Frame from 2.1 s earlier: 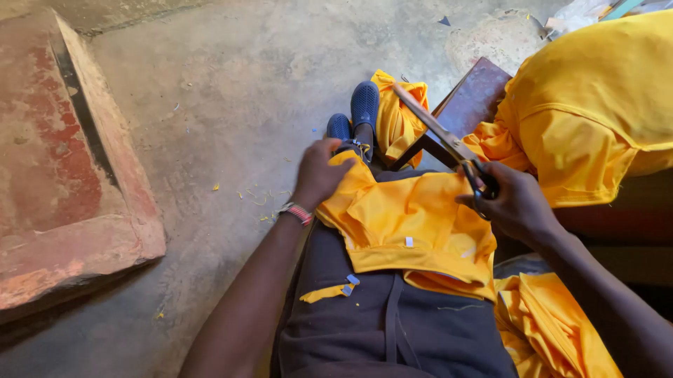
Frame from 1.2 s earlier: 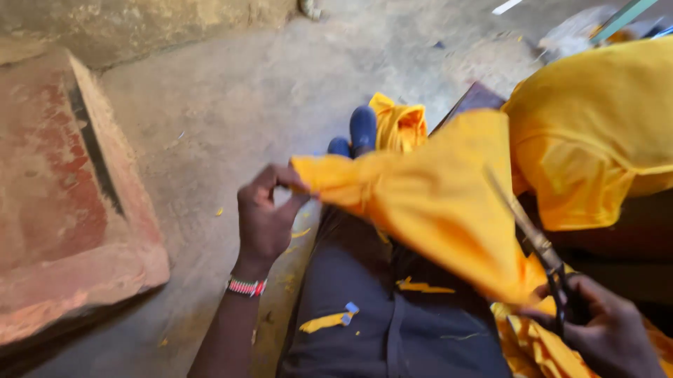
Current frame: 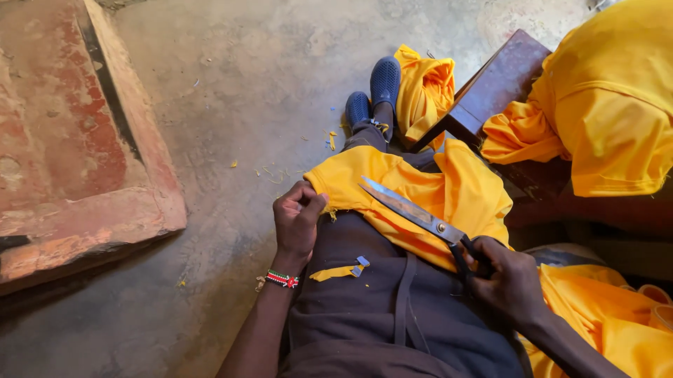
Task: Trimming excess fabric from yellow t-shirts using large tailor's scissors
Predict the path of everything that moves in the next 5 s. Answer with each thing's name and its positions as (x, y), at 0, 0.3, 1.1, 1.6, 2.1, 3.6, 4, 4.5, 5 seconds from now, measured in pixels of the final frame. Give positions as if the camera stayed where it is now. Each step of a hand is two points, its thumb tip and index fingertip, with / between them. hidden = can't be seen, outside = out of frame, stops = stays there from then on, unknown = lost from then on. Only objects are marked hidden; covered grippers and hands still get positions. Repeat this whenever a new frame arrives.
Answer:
large tailor's scissors: (436, 226) (437, 210) (439, 218) (424, 205) (378, 187) (398, 175) (397, 176) (393, 179) (436, 200)
yellow t-shirt: (426, 205) (421, 213) (417, 210) (418, 221) (403, 198) (419, 188) (419, 189) (426, 197) (428, 223)
left hand: (323, 198)/(317, 208) (328, 200)/(317, 192) (339, 204)/(339, 206) (324, 205)/(325, 207) (329, 204)/(322, 210) (339, 184)/(347, 190) (352, 197)/(348, 198) (358, 196)/(349, 190) (335, 195)/(338, 194)
right hand: (467, 262)/(472, 260) (450, 259)/(470, 260) (473, 272)/(508, 248) (470, 247)/(486, 236) (410, 236)/(418, 218) (427, 228)/(432, 210) (428, 230)/(434, 211) (427, 233)/(434, 214) (480, 242)/(497, 221)

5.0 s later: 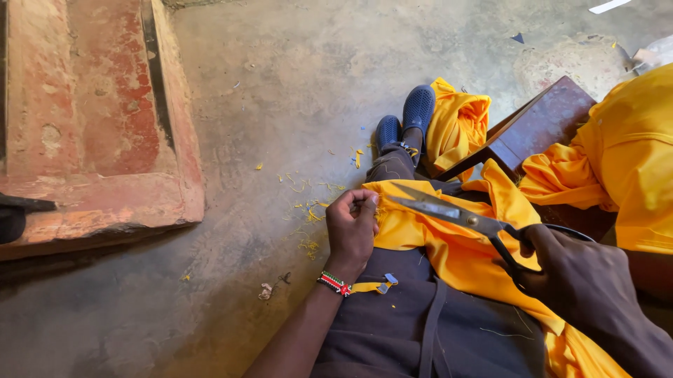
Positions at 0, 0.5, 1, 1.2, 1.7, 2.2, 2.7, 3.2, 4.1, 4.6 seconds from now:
large tailor's scissors: (473, 220) (455, 216) (471, 217) (470, 225) (450, 222) (444, 220) (445, 216) (446, 225) (466, 213) (460, 220)
yellow t-shirt: (468, 242) (460, 239) (462, 239) (461, 246) (457, 241) (454, 236) (453, 234) (459, 241) stops
left hand: (375, 199)/(377, 199) (374, 201)/(376, 202) (378, 215)/(373, 210) (371, 209)/(372, 211) (370, 212)/(372, 210) (368, 210)/(369, 207) (356, 209)/(361, 208) (353, 208)/(357, 205) (337, 199)/(335, 189) (366, 203)/(367, 206)
right hand: (515, 269)/(536, 251) (511, 260)/(523, 236) (511, 269)/(539, 251) (509, 276)/(536, 253) (512, 260)/(524, 245) (502, 262)/(516, 240) (492, 264)/(505, 244) (506, 277)/(513, 247) (497, 264)/(531, 254) (492, 256)/(520, 256)

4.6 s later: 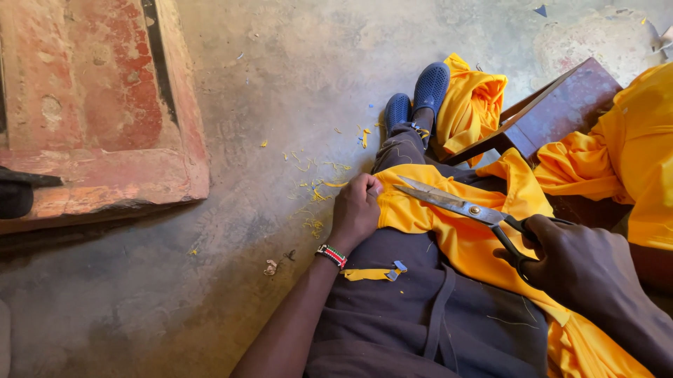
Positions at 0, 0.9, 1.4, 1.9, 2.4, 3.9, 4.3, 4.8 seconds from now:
large tailor's scissors: (474, 210) (467, 208) (430, 160) (403, 149) (420, 131) (483, 126) (504, 120) (524, 111)
yellow t-shirt: (473, 229) (475, 224) (491, 202) (505, 206) (503, 206) (495, 239) stops
left hand: (375, 190)/(375, 192) (362, 182)/(366, 185) (381, 213)/(378, 212) (383, 207)/(377, 208) (412, 201)/(409, 194) (440, 170)/(467, 127) (441, 177)/(474, 158) (467, 206)/(475, 182)
right hand: (507, 250)/(537, 250) (505, 247)/(528, 237) (437, 222)/(468, 227) (409, 211)/(439, 214) (406, 191)/(418, 190) (470, 196)/(483, 195) (488, 194)/(501, 192) (495, 181)/(508, 180)

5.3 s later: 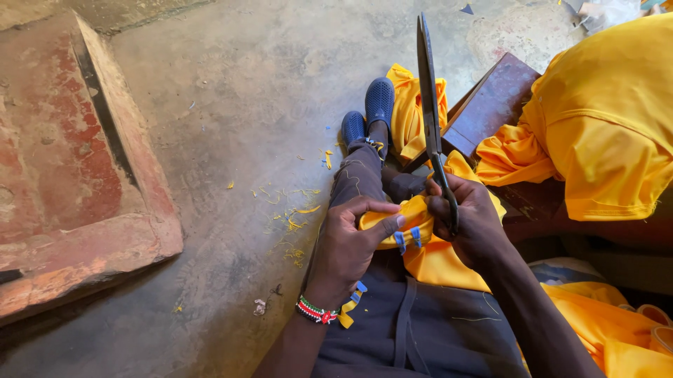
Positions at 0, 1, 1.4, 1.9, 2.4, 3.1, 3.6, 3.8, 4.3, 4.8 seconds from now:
large tailor's scissors: (432, 131) (396, 166) (368, 176) (362, 182) (358, 183) (362, 198) (444, 243) (434, 239) (430, 235) (416, 244)
yellow t-shirt: (442, 250) (446, 244) (467, 230) (466, 228) (468, 229) (464, 233) (450, 242) (449, 252) (445, 251) (441, 237)
left hand: (404, 222)/(398, 207) (374, 217)/(372, 215) (359, 234)/(359, 234) (358, 227)/(357, 231) (353, 229)/(355, 227) (348, 234)/(348, 240) (341, 235)/(341, 238) (344, 234)/(343, 238) (337, 229)/(339, 230) (337, 229)/(340, 230)
right hand: (428, 201)/(438, 198) (404, 225)/(414, 221) (387, 229)/(391, 225) (388, 232)/(388, 226) (387, 234)/(392, 228) (406, 250)/(408, 232) (491, 295)/(517, 270) (481, 287)/(504, 260) (477, 282)/(503, 261) (464, 283)/(487, 262)

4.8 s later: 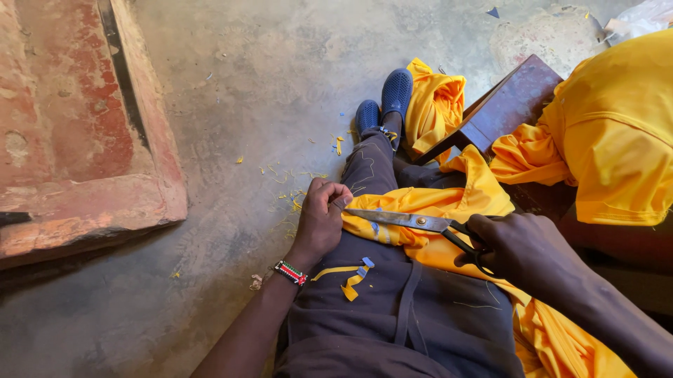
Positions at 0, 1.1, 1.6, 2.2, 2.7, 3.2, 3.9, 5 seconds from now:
large tailor's scissors: (422, 222) (404, 140) (392, 155) (375, 168) (394, 156) (432, 166) (433, 186) (427, 184)
yellow t-shirt: (447, 215) (457, 194) (479, 214) (482, 217) (466, 199) (433, 198) (428, 208) (434, 203)
left hand: (345, 199)/(348, 200) (361, 170)/(376, 190) (293, 209)/(307, 165) (354, 200)/(361, 202) (355, 164)/(359, 171) (367, 189)/(359, 179) (311, 202)/(304, 193) (389, 207)/(375, 170)
right hand: (465, 262)/(489, 244) (394, 210)/(414, 206) (385, 220)/(404, 218) (397, 236)/(399, 225) (393, 218)/(411, 220) (430, 221)/(445, 224) (437, 234)/(446, 233) (438, 231)/(444, 230)

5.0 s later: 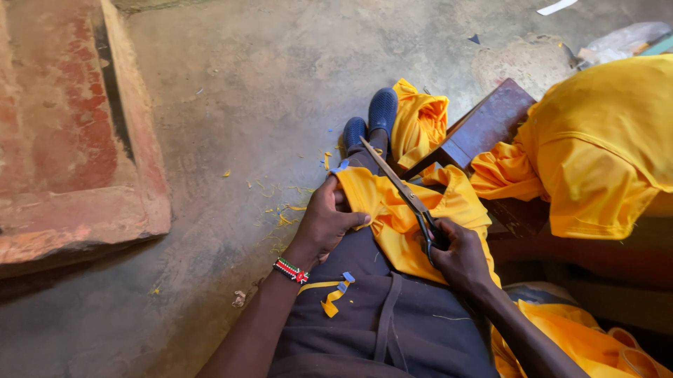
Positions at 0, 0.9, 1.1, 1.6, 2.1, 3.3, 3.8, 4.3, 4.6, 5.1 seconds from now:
large tailor's scissors: (410, 196) (407, 197) (410, 196) (425, 230) (412, 223) (408, 217) (415, 224) (418, 228) (412, 225) (403, 219)
yellow t-shirt: (415, 215) (425, 219) (423, 215) (426, 208) (425, 203) (423, 199) (426, 204) stops
left hand: (372, 217)/(360, 181) (378, 219)/(361, 194) (384, 213)/(363, 188) (384, 215)/(374, 170) (384, 217)/(378, 181) (379, 207)/(373, 173) (382, 215)/(373, 178) (374, 208)/(374, 186) stops
right hand: (420, 242)/(426, 241) (425, 243)/(427, 240) (429, 245)/(430, 238) (434, 289)/(470, 285) (418, 289)/(458, 272) (420, 282)/(439, 273) (418, 292)/(464, 274) (422, 295)/(466, 280) (417, 296)/(461, 277) (414, 292)/(454, 273)

